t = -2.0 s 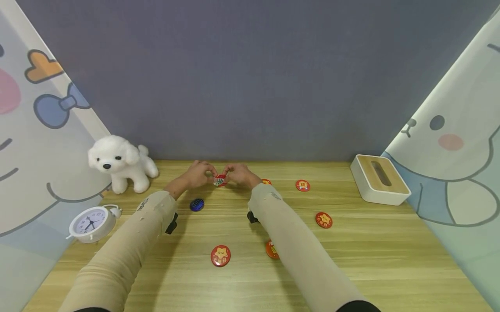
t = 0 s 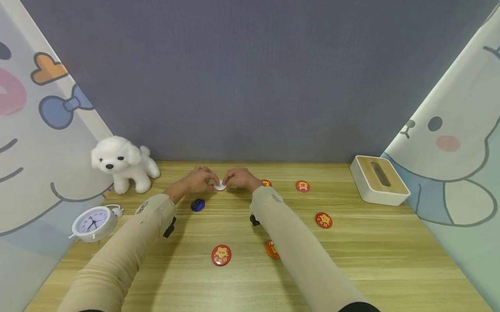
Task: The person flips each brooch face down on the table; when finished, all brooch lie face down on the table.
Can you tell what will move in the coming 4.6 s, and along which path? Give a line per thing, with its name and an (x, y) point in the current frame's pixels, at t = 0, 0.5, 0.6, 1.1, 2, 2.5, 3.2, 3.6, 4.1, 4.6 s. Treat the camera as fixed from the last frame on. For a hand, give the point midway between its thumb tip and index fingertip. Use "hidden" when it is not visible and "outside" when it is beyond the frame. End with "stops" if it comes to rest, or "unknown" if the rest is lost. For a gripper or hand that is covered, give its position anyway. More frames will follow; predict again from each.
left hand: (214, 190) (215, 192) (215, 190) (228, 176) (255, 176) (259, 182) stops
right hand: (222, 188) (223, 188) (222, 185) (242, 168) (269, 174) (265, 182) stops

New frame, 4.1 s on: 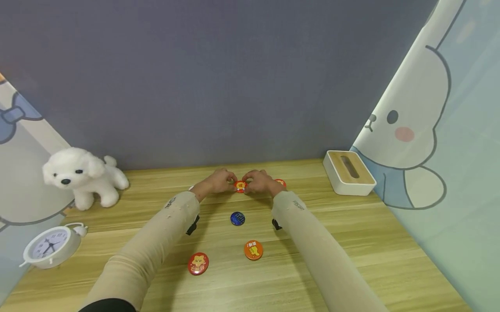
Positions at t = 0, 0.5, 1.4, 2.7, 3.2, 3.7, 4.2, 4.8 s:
left hand: (235, 188) (235, 187) (235, 188) (232, 192) (237, 186) (255, 178) (267, 178) (270, 180)
right hand: (241, 187) (242, 188) (243, 186) (242, 194) (245, 187) (267, 176) (279, 175) (285, 180)

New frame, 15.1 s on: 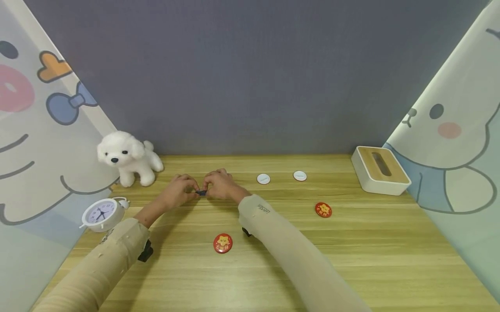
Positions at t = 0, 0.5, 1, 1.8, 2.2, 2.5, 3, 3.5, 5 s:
left hand: (194, 197) (195, 200) (195, 204) (197, 203) (201, 196) (210, 193) (226, 191) (242, 197) (254, 207)
right hand: (201, 197) (203, 197) (203, 201) (204, 200) (220, 186) (240, 181) (260, 183) (268, 193) (262, 207)

